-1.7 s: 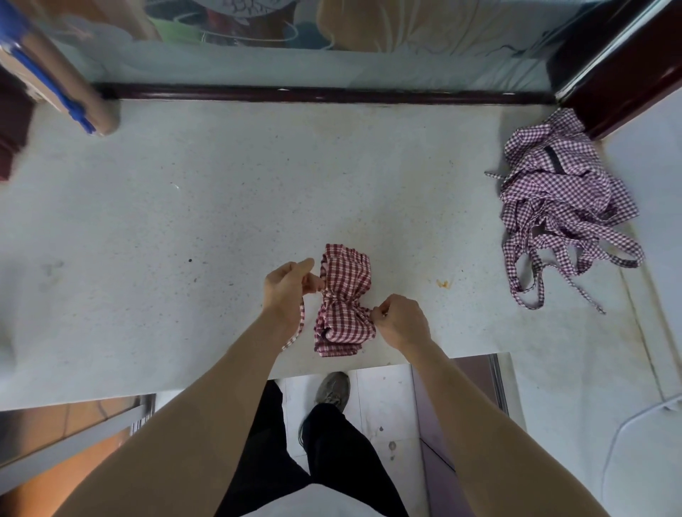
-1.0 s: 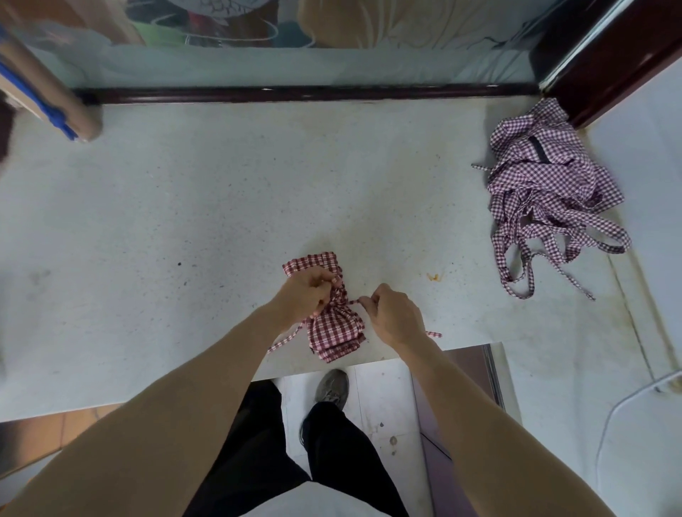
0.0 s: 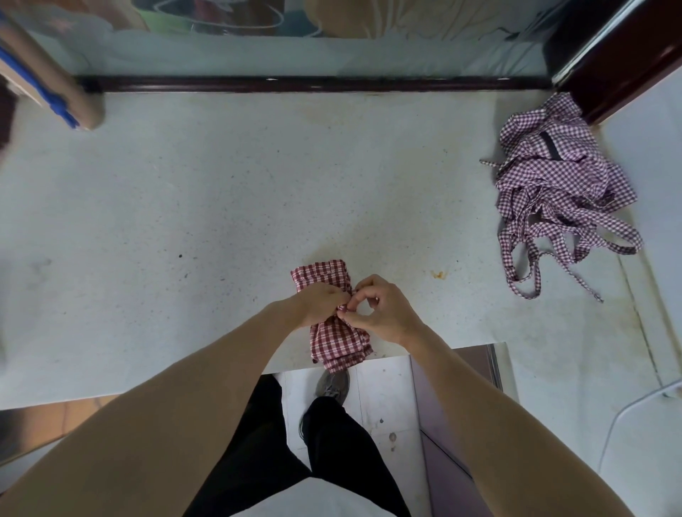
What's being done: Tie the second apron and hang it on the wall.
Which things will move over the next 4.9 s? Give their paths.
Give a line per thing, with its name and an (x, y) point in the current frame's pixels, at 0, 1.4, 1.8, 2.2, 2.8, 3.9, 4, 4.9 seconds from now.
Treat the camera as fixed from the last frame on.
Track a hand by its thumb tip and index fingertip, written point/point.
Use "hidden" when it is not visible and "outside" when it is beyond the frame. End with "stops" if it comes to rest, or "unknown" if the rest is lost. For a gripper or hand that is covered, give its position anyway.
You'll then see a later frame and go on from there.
red plaid apron bundle: (335, 320) (325, 304) (320, 300) (316, 299) (316, 298) (324, 291) stops
left hand: (342, 297)/(347, 312) (321, 289)/(328, 288) (319, 284)/(321, 283) (321, 279)/(314, 282) (321, 270)/(315, 280) (307, 236)/(310, 250) (319, 238)/(325, 249) (303, 256)/(311, 253)
right hand: (339, 316)/(348, 312) (320, 298)/(335, 295) (318, 289)/(326, 289) (308, 296)/(322, 292) (320, 296)/(328, 297) (340, 292)/(352, 311) (336, 279)/(341, 295) (369, 287)/(372, 302)

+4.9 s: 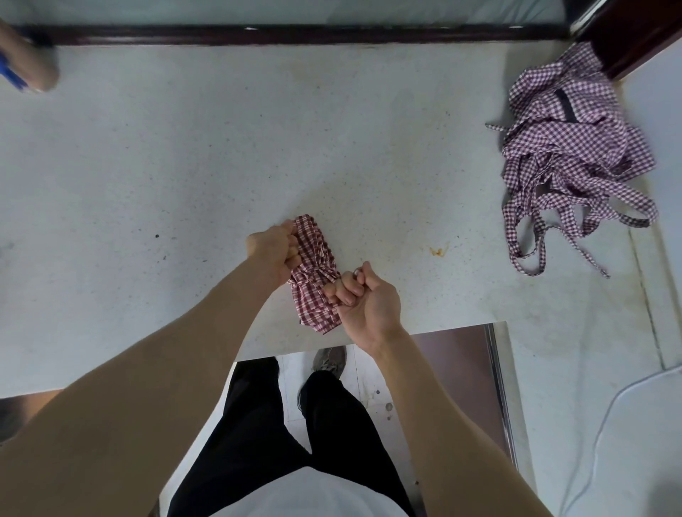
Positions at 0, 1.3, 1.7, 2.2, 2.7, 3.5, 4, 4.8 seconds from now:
red plaid apron bundle: (314, 275) (614, 209) hidden hidden hidden hidden hidden hidden
left hand: (290, 234)/(299, 231) outside unknown
right hand: (363, 268)/(365, 285) outside unknown

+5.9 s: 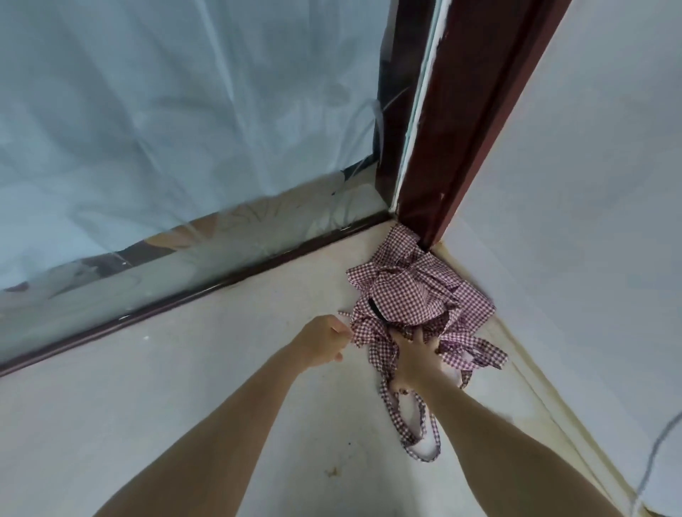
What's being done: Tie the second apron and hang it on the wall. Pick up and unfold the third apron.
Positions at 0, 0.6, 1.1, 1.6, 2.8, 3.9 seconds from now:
purple gingham apron with daisy: (416, 304) (352, 380) (270, 502) outside outside outside
left hand: (347, 334)/(347, 339) (316, 410)/(281, 375) (253, 461)/(226, 405) (53, 433)/(63, 409) outside outside
right hand: (390, 389)/(390, 328) (323, 434)/(310, 418) (253, 472)/(236, 448) (257, 386)/(265, 396) outside/(180, 504) (284, 367)/(285, 346)

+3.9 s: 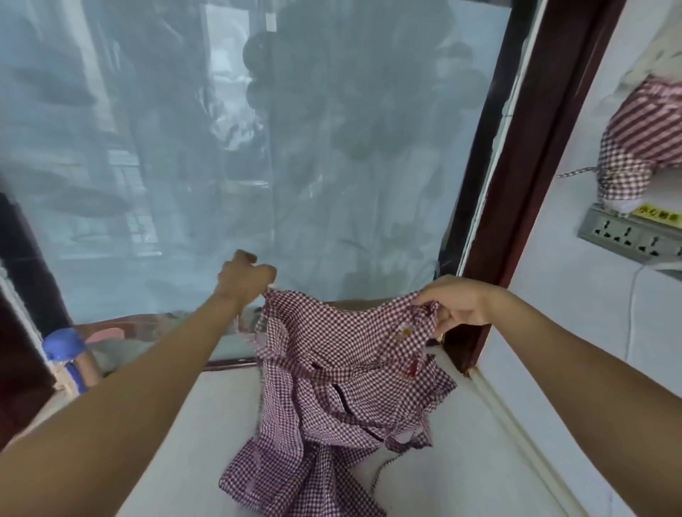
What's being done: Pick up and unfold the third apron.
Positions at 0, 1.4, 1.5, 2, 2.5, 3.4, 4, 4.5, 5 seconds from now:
purple gingham apron with daisy: (341, 394) (324, 438) (322, 439) (338, 439) (363, 442) (345, 384) (291, 389) (354, 384) (402, 336)
left hand: (274, 274)/(260, 267) (347, 266)/(348, 276) (343, 276)/(343, 295) (390, 323)/(397, 328) (392, 388)/(401, 336) (295, 270)/(293, 278) (336, 230)/(342, 245) (359, 270)/(357, 283) (337, 204)/(342, 215)
right hand: (411, 306)/(406, 310) (334, 395)/(340, 398) (357, 342)/(353, 348) (432, 269)/(419, 259) (447, 205)/(447, 195) (504, 214)/(504, 214) (345, 270)/(349, 270) (385, 242)/(376, 242) (435, 208)/(427, 206)

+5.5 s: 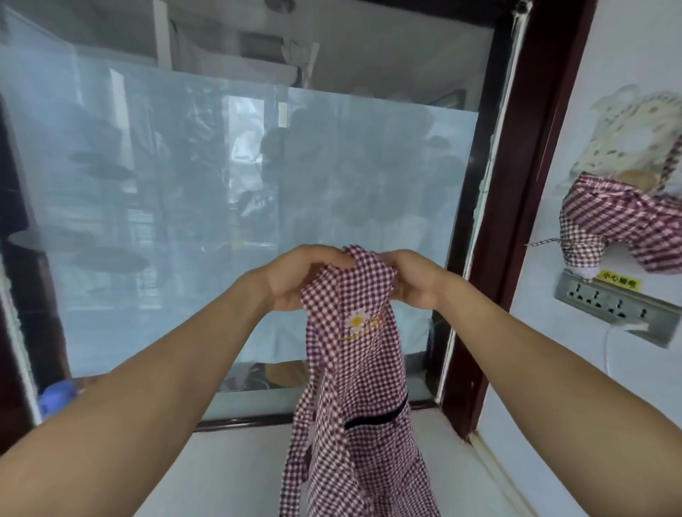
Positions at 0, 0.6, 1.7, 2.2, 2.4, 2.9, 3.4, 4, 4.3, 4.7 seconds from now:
purple gingham apron with daisy: (360, 410) (339, 412) (325, 425) (336, 436) (336, 436) (333, 442) (365, 449) (381, 471) (384, 481) (405, 471)
left hand: (357, 267)/(369, 275) (362, 257)/(360, 263) (335, 264)/(319, 288) (351, 266)/(348, 279) (350, 274)/(347, 285) (347, 296)/(346, 304) (359, 334)/(355, 340) (341, 329)/(347, 353) (352, 358)/(348, 366) (305, 365)/(279, 382)
right hand: (369, 265)/(359, 277) (354, 291)/(343, 269) (323, 336)/(338, 297) (344, 305)/(345, 299) (352, 300)/(357, 300) (358, 328)/(361, 331) (363, 299)/(362, 303) (363, 303)/(364, 307) (368, 345)/(360, 326) (403, 362)/(392, 342)

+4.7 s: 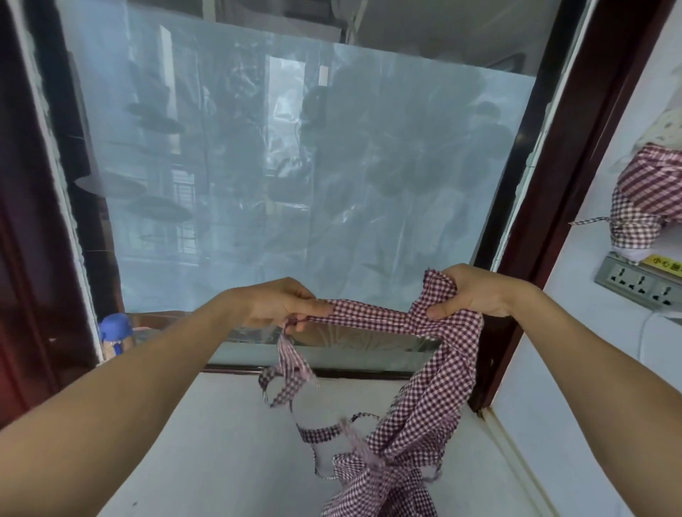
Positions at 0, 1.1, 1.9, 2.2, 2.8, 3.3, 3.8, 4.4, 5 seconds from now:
purple gingham apron with daisy: (418, 416) (402, 412) (399, 396) (391, 399) (369, 401) (337, 410) (311, 434) (312, 423) (318, 460)
left hand: (333, 312)/(307, 324) (298, 303)/(281, 314) (296, 266)/(294, 255) (297, 235)/(295, 228) (301, 186)/(292, 205) (369, 179)/(358, 190) (347, 293)/(342, 288) (328, 356)/(332, 347) (349, 378)/(344, 379)
right hand: (426, 321)/(417, 304) (444, 295)/(449, 282) (463, 279)/(466, 275) (465, 285)/(469, 283) (445, 297)/(457, 292) (370, 201)/(365, 221) (373, 199)/(381, 217) (446, 201)/(451, 219) (347, 379)/(339, 359)

